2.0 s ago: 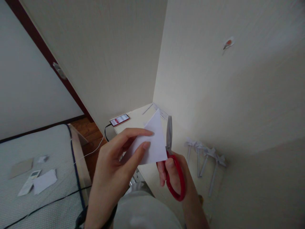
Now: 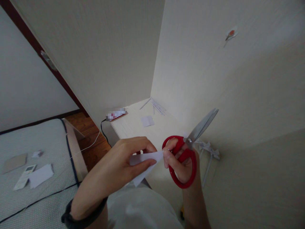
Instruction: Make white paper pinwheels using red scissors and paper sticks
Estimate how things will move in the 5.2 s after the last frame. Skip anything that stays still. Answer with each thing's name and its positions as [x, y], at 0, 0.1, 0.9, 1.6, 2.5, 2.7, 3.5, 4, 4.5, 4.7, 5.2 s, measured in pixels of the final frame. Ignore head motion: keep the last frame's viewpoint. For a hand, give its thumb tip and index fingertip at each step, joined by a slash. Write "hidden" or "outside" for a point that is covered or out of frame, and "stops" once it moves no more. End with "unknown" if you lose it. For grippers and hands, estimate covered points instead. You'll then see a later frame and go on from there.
red-handled scissors: [187, 144] [189, 141] [213, 145] [190, 147] [194, 152] [194, 152] [177, 150] [173, 154] [154, 158] stops
folded white paper sheet: [144, 163] [145, 155] [162, 124] [144, 119] [144, 125] [144, 124] [135, 114] [114, 108] [109, 110] [113, 110] [115, 110]
left hand: [154, 157]/[156, 162] [151, 154]/[153, 157] [130, 123]/[136, 131] [163, 146]/[165, 150] [143, 139]/[141, 134] [141, 136]/[138, 134] [158, 140]/[156, 144] [142, 135]/[141, 137] [141, 133]/[141, 140] [142, 134]/[142, 140] [145, 136]/[144, 139]
right hand: [162, 150]/[164, 157] [164, 149]/[166, 156] [185, 138]/[186, 148] [161, 146]/[164, 152] [164, 151]/[165, 158] [165, 150]/[166, 158] [174, 157]/[159, 164] [179, 181]/[151, 158] [156, 173]/[144, 176] [156, 174]/[143, 177] [153, 173]/[143, 175]

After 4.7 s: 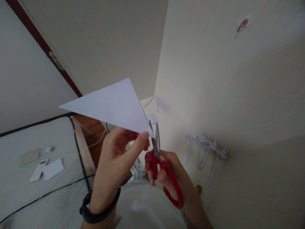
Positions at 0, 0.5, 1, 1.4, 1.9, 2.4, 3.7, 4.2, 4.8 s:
folded white paper sheet: [116, 107] [118, 107] [120, 108] [121, 109] [123, 109] [124, 109] [121, 110] [126, 108] [127, 106]
left hand: [146, 132]/[146, 139] [148, 135]/[148, 137] [150, 135]/[149, 139] [152, 136]/[151, 140] [152, 136]/[150, 140] [153, 136]/[150, 140] [152, 135]/[150, 139] stops
right hand: [161, 175]/[147, 176] [157, 174]/[147, 174] [157, 174]/[147, 174] [159, 174]/[148, 175] [159, 175]/[148, 175] [158, 171]/[151, 175] [154, 173]/[155, 177] [154, 174]/[157, 176] [154, 169]/[148, 171]

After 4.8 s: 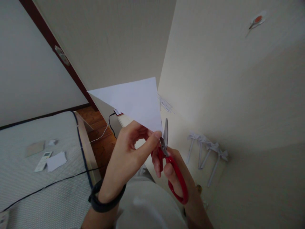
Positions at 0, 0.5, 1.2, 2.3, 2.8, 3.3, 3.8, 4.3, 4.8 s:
folded white paper sheet: [137, 102] [135, 102] [137, 103] [131, 103] [131, 102] [133, 104] [133, 105] [129, 108] [128, 108]
left hand: [159, 132]/[158, 138] [158, 131]/[158, 137] [157, 129]/[157, 135] [155, 129]/[156, 133] [154, 127]/[155, 133] [155, 129]/[154, 138] [154, 130]/[154, 139] [152, 127]/[149, 141] [152, 127]/[149, 142]
right hand: [164, 166]/[155, 168] [164, 164]/[155, 169] [160, 165]/[158, 174] [158, 163]/[159, 177] [156, 163]/[159, 178] [160, 164]/[159, 178] [158, 161]/[157, 177] [162, 168]/[160, 177] [160, 167]/[156, 174]

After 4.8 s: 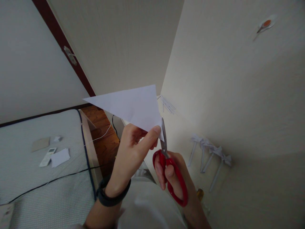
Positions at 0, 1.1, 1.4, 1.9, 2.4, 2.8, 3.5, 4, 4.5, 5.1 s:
red-handled scissors: [166, 156] [165, 155] [169, 151] [208, 141] [206, 144] [203, 143] [184, 158] [171, 164] [179, 168] [179, 167]
folded white paper sheet: [135, 108] [136, 109] [137, 109] [166, 128] [168, 129] [166, 128] [141, 115] [140, 116] [139, 116] [143, 116]
left hand: [157, 127]/[154, 142] [157, 127]/[154, 141] [157, 129]/[153, 143] [176, 155]/[170, 164] [182, 154]/[180, 157] [176, 142]/[171, 141] [155, 125]/[151, 126] [155, 124]/[149, 124] [155, 124]/[149, 123] [156, 124]/[150, 126]
right hand: [166, 167]/[160, 175] [155, 160]/[162, 179] [164, 152]/[164, 172] [183, 147]/[179, 142] [176, 148]/[178, 155] [175, 146]/[177, 153] [187, 194]/[162, 161] [170, 176]/[164, 178] [193, 190]/[176, 181] [194, 186]/[177, 181]

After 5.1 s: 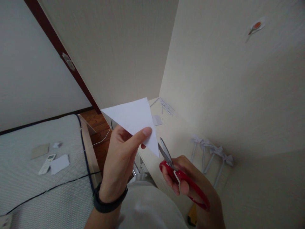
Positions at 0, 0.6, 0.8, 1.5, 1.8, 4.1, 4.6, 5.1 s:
red-handled scissors: [174, 170] [167, 158] [167, 156] [167, 156] [166, 156] [166, 155] [168, 157] [181, 157]
folded white paper sheet: [136, 120] [142, 123] [143, 122] [142, 124] [142, 125] [151, 129] [167, 131] [164, 126]
left hand: [150, 127]/[143, 129] [157, 129]/[150, 122] [158, 130]/[151, 122] [159, 128]/[152, 122] [158, 129]/[152, 122] [166, 137]/[162, 137] [175, 144]/[171, 137] [170, 139]/[168, 127]
right hand: [187, 190]/[173, 185] [175, 175]/[162, 179] [173, 171]/[162, 177] [169, 168]/[161, 178] [167, 169]/[159, 175] [162, 151]/[164, 147] [165, 151]/[167, 148] [174, 131]/[166, 136]

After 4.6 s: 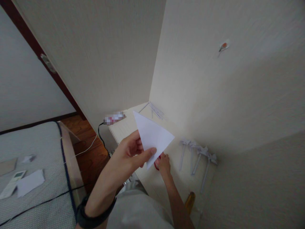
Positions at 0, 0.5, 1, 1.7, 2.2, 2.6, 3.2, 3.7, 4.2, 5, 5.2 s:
red-handled scissors: [157, 162] [165, 160] stops
folded white paper sheet: [152, 137] [152, 132] [157, 137] [164, 141] [164, 142] [166, 146] [168, 141] [163, 141] [171, 147] [164, 149] [163, 149]
left hand: [159, 148]/[157, 142] [156, 144]/[154, 133] [161, 152]/[157, 136] [165, 156]/[164, 136] [171, 159]/[167, 141] [172, 166]/[170, 146] [170, 164]/[171, 135] [161, 146]/[160, 154] [163, 147]/[163, 151] [167, 150]/[163, 158] [167, 149]/[163, 158]
right hand: [155, 156]/[157, 152] [162, 135]/[155, 141] [166, 142]/[166, 147] [166, 147]/[175, 154] [170, 154]/[172, 153] [179, 156]/[175, 154] [178, 148]/[180, 155] [179, 150]/[179, 154] [178, 150]/[177, 139] [174, 145]/[169, 144] [172, 146]/[161, 139]

